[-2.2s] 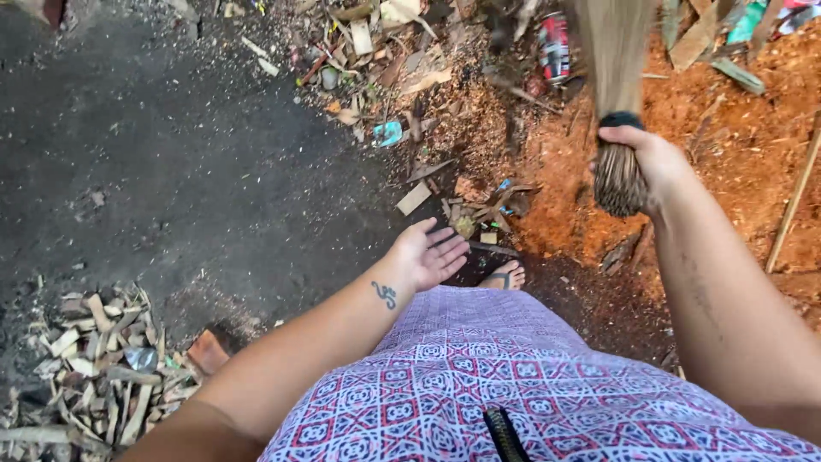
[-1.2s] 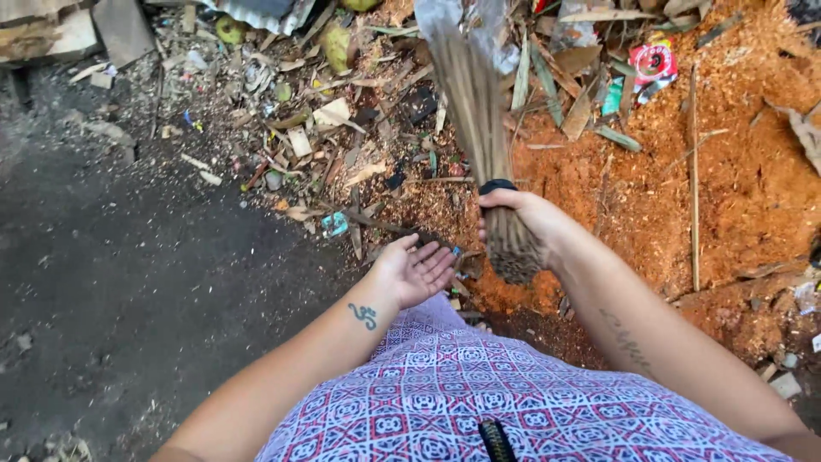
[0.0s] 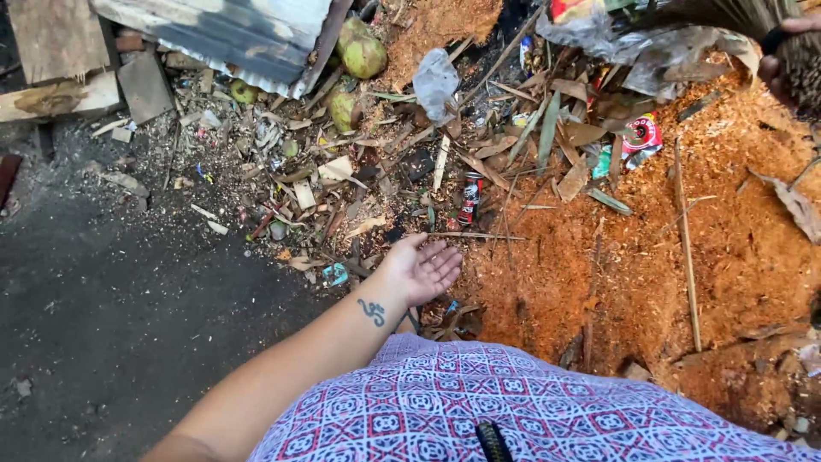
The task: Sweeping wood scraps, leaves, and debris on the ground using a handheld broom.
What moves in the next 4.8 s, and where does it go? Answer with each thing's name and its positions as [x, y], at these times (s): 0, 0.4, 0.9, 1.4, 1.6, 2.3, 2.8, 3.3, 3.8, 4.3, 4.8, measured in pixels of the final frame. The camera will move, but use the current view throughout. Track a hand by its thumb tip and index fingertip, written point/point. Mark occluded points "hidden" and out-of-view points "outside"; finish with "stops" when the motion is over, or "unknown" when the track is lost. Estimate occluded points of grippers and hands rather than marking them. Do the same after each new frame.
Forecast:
stick broom with black band: [612, 115] [578, 145] [535, 184] [650, 129] [594, 173] [647, 201] [674, 158] [409, 145] [530, 55] outside [657, 65]
red and yellow snack wrapper: [575, 10] [575, 10] [575, 10] [575, 10] [575, 10] [575, 10] [575, 10] [575, 10] [459, 53] [450, 84] [450, 84]
left hand: [423, 235]/[442, 244] [436, 235]/[455, 243] [589, 171]/[593, 209] [668, 162]/[659, 164] [646, 192]/[639, 206] [689, 223]/[672, 236] [700, 194]/[680, 195] [425, 149]/[434, 163] [517, 81]/[525, 84] [498, 85]/[506, 103] [492, 114]/[500, 135]

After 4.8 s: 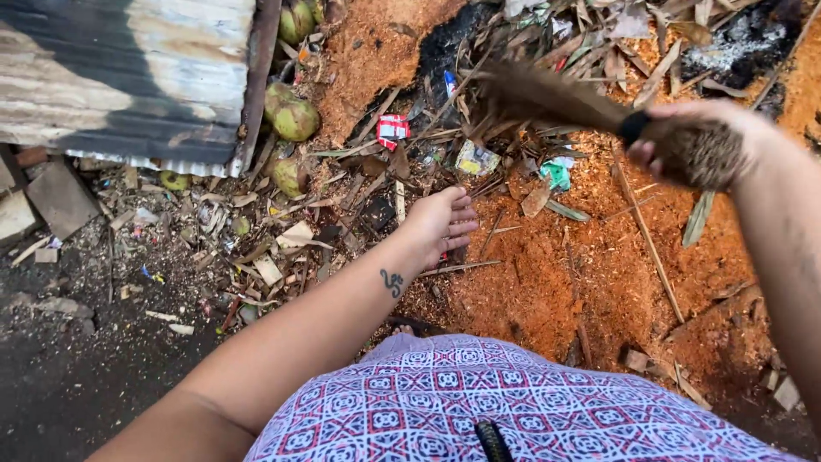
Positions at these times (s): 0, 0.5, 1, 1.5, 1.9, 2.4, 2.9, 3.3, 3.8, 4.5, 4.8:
stick broom with black band: [603, 115] [711, 54] [549, 178] [551, 214] [593, 187] [675, 179] [761, 93] [746, 153] [647, 203] [303, 422] outside
white and yellow packet: [477, 159] [477, 159] [477, 159] [477, 159] [488, 124] [475, 210] stops
left hand: [460, 190]/[471, 203] [484, 208]/[494, 221] [491, 213]/[494, 224] [531, 218]/[528, 225] [509, 230]/[507, 238] [521, 245]/[527, 253] [535, 257]/[542, 265] [538, 265]/[546, 272] [514, 332]/[524, 332] [327, 420]/[325, 438] outside
right hand: [644, 119]/[630, 131] [707, 75]/[696, 84] [564, 190]/[559, 208] [572, 248]/[560, 256] [595, 231]/[586, 245] [732, 176]/[708, 198] [808, 122]/[765, 147] [748, 182]/[737, 181] [650, 232]/[638, 228] outside outside

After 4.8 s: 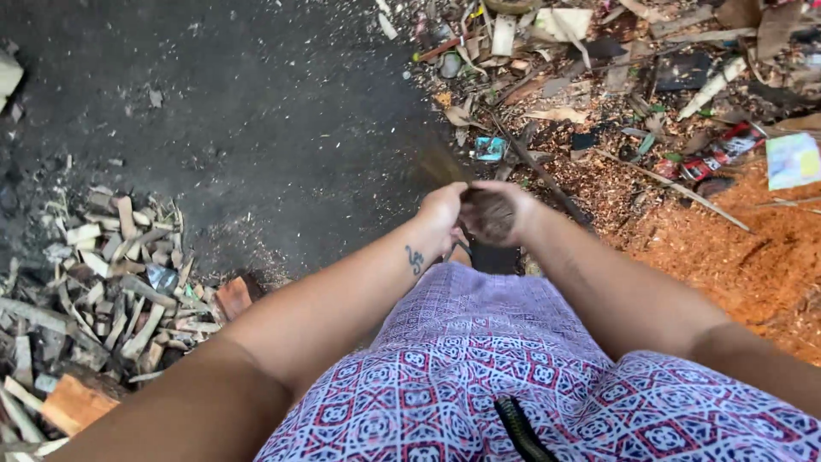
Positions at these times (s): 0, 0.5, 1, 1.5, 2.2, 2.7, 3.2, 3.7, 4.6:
stick broom with black band: [462, 186] [546, 232] [593, 263] [536, 233] [510, 76] [463, 50] outside outside outside
left hand: [461, 183]/[468, 198] [495, 231]/[501, 242] [538, 266]/[542, 275] [518, 230]/[525, 245] [398, 98]/[410, 118] [446, 79]/[453, 103] [445, 23]/[441, 51] outside outside
right hand: [476, 182]/[467, 200] [517, 267]/[504, 270] [584, 298]/[569, 305] [530, 274]/[519, 286] [518, 83]/[510, 94] [456, 63]/[443, 78] [456, 14]/[445, 18] outside outside

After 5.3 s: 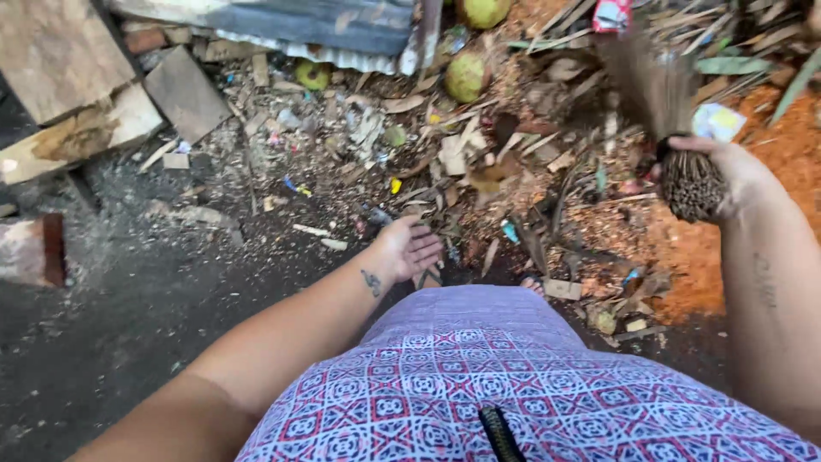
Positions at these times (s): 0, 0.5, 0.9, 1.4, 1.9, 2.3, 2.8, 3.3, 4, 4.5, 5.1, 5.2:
stick broom with black band: [670, 126] [614, 133] [718, 149] [797, 182] [772, 388] outside outside outside outside outside outside outside
red and yellow snack wrapper: [612, 14] [612, 14] outside outside stops
left hand: [416, 216]/[429, 228] [512, 214]/[520, 227] [533, 223]/[545, 232] [574, 242]/[592, 250] [652, 355]/[655, 362] outside outside outside outside outside outside outside
right hand: [660, 148]/[655, 156] [638, 139]/[626, 150] [697, 201]/[684, 205] [791, 220]/[766, 223] [799, 443]/[761, 433] outside outside outside outside outside outside outside

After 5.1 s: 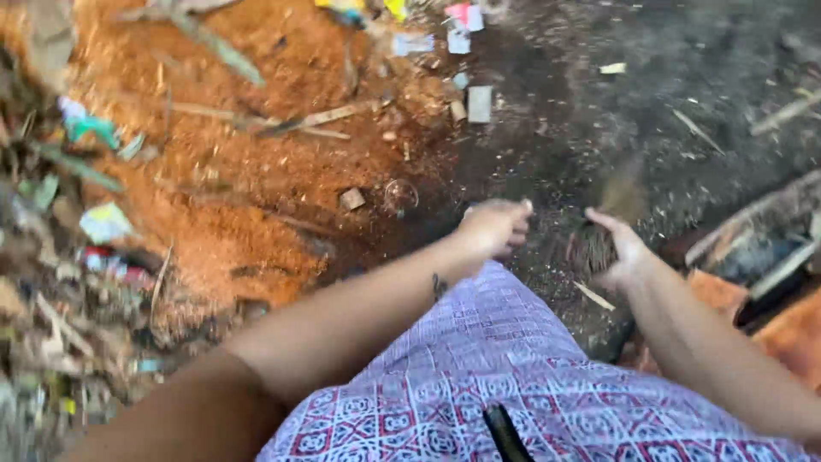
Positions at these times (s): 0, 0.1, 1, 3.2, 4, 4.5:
stick broom with black band: [603, 225] [570, 208] [474, 6] hidden outside outside
left hand: [527, 205]/[526, 214] [513, 173]/[515, 186] [384, 75]/[403, 98] outside outside outside
right hand: [586, 211]/[577, 227] [572, 185]/[569, 191] [455, 1]/[456, 18] outside outside outside

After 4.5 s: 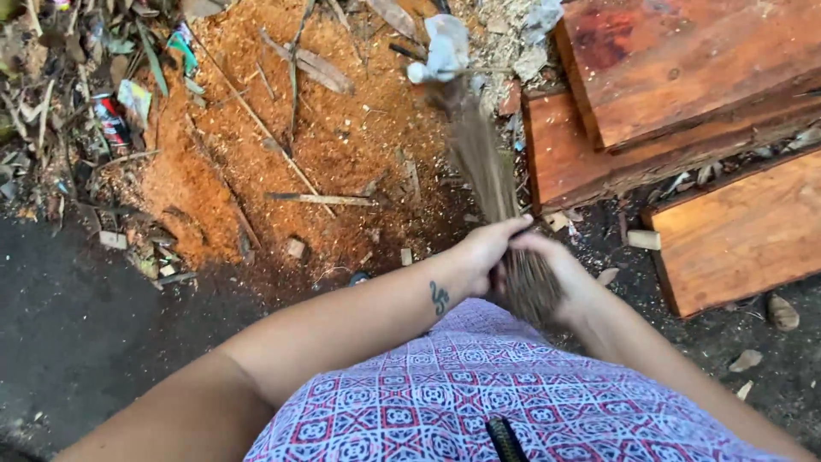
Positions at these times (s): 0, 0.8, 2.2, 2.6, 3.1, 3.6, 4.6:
stick broom with black band: [500, 205] [463, 169] [501, 232] [489, 274] [371, 352] [510, 410] outside
left hand: [526, 217]/[527, 246] [480, 200]/[454, 210] [495, 244]/[490, 258] [461, 270]/[489, 292] [351, 320]/[383, 317] [487, 461]/[503, 459] outside
right hand: [512, 236]/[496, 256] [473, 205]/[456, 223] [519, 248]/[507, 257] [464, 382]/[464, 354] outside/[455, 448] [540, 455]/[538, 459] outside

